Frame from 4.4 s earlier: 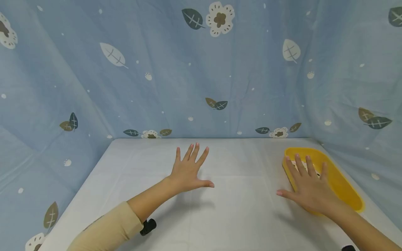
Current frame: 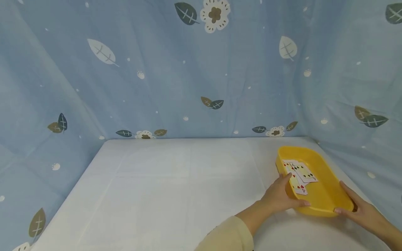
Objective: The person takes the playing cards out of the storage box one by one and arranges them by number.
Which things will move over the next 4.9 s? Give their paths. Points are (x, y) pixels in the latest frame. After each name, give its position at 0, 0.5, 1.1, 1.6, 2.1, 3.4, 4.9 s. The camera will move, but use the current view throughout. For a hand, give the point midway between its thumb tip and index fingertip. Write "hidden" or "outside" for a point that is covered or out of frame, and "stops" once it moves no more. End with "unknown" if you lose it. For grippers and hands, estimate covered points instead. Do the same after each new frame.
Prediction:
yellow plastic storage box: (313, 180) (309, 179) (301, 179) (292, 178) (285, 178) (262, 177) (238, 178)
left hand: (301, 189) (296, 188) (287, 188) (278, 187) (271, 187) (247, 186) (220, 189)
right hand: (339, 194) (334, 194) (325, 194) (316, 194) (307, 193) (282, 191) (258, 191)

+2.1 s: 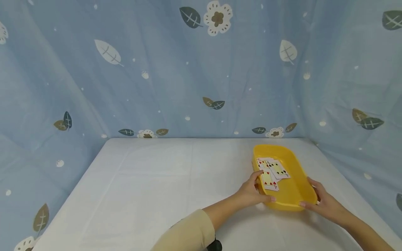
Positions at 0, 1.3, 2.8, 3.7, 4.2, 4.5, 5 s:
yellow plastic storage box: (283, 177) (261, 176) (238, 176) (225, 178) stops
left hand: (270, 186) (247, 185) (221, 187) (206, 190) stops
right hand: (305, 192) (280, 190) (257, 190) (245, 192) stops

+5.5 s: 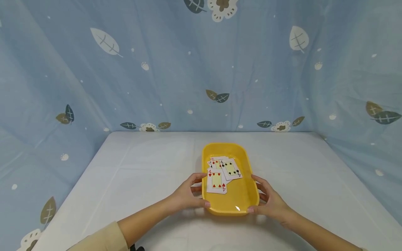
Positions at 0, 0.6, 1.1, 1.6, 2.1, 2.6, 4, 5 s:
four of spades playing card: (231, 169) (231, 169) (231, 169) (231, 169) (231, 169) (231, 169) (233, 168) (233, 156)
left hand: (207, 189) (202, 181) (201, 164) (211, 158) (219, 157) (230, 162) (228, 168) (231, 155)

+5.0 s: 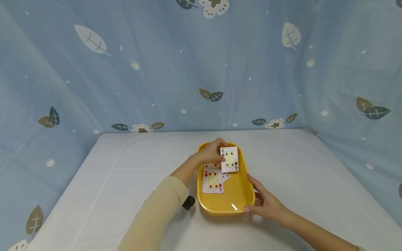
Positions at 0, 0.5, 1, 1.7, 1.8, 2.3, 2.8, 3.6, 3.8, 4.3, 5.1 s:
four of spades playing card: (229, 160) (229, 153) (216, 145) (191, 136) (188, 135) (183, 143) (182, 149) (186, 155) stops
left hand: (226, 154) (226, 147) (212, 139) (185, 128) (183, 128) (177, 135) (174, 143) (180, 152) (179, 152) (177, 149) (188, 146)

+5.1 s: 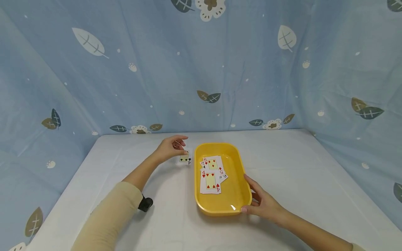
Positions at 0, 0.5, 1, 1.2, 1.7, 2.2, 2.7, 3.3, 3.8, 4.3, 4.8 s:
four of hearts playing card: (210, 181) (210, 181) (210, 181) (210, 181) (210, 181) (211, 184) (215, 179) (221, 174) (222, 164) (220, 157) (212, 149)
left hand: (186, 147) (200, 155) (214, 164) (217, 174) (216, 187) (215, 188) (219, 183) (225, 170) (226, 158) (218, 150) (208, 142)

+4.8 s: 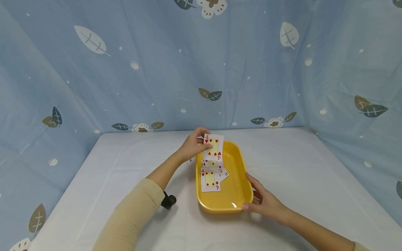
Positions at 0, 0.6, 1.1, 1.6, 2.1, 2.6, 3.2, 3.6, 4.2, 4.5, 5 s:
four of hearts playing card: (214, 147) (199, 141) (182, 140) (169, 141) (166, 146) (167, 150) (167, 152) stops
left hand: (210, 140) (194, 135) (177, 134) (164, 135) (161, 139) (162, 143) (163, 147) (164, 148) (163, 149) (167, 147) (179, 148)

